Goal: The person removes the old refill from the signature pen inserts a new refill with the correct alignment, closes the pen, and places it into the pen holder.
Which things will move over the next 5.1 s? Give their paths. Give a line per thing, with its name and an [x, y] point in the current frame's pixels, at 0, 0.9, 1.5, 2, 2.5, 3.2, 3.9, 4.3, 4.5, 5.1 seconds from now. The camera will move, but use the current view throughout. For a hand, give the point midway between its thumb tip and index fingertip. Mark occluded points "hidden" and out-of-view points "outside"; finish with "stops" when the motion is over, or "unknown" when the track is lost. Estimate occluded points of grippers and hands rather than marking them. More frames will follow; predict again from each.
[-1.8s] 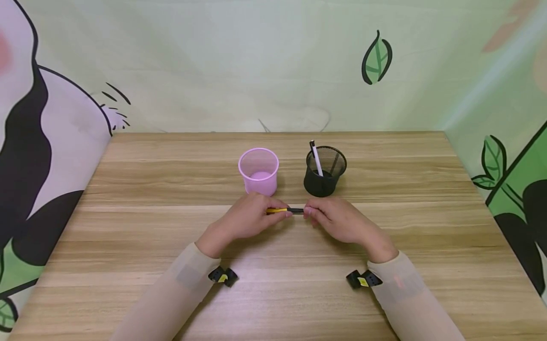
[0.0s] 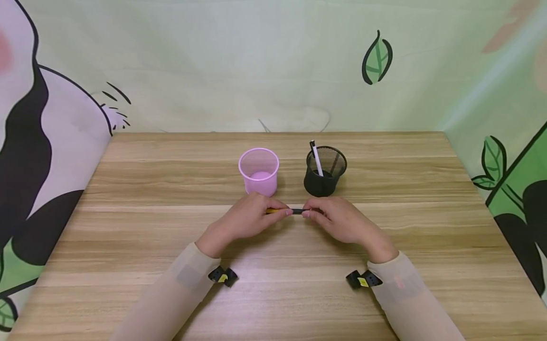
yellow and black pen: [277, 211] [277, 211] [277, 210] [278, 211] [277, 211] [277, 213] [279, 210] [281, 205] [282, 201] [292, 187]
left hand: [287, 211] [287, 213] [287, 213] [288, 214] [287, 215] [287, 214] [290, 213] [291, 209] [288, 204] [277, 192]
right hand: [299, 212] [302, 214] [304, 214] [304, 214] [303, 213] [300, 214] [302, 213] [306, 209] [308, 206] [318, 194]

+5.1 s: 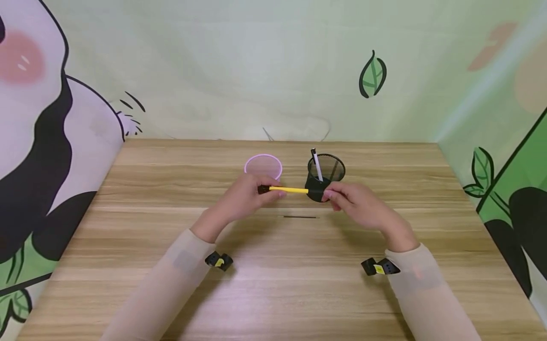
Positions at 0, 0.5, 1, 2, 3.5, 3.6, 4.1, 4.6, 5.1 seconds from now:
yellow and black pen: [294, 190] [299, 181] [304, 169] [312, 153] [327, 164] [328, 165] [329, 171] stops
left hand: [280, 194] [278, 183] [283, 169] [299, 148] [322, 152] [323, 152] [323, 160] [324, 165] [325, 164]
right hand: [318, 197] [325, 188] [322, 173] [318, 161] [325, 150] [325, 150] [324, 155] [325, 159] [326, 159]

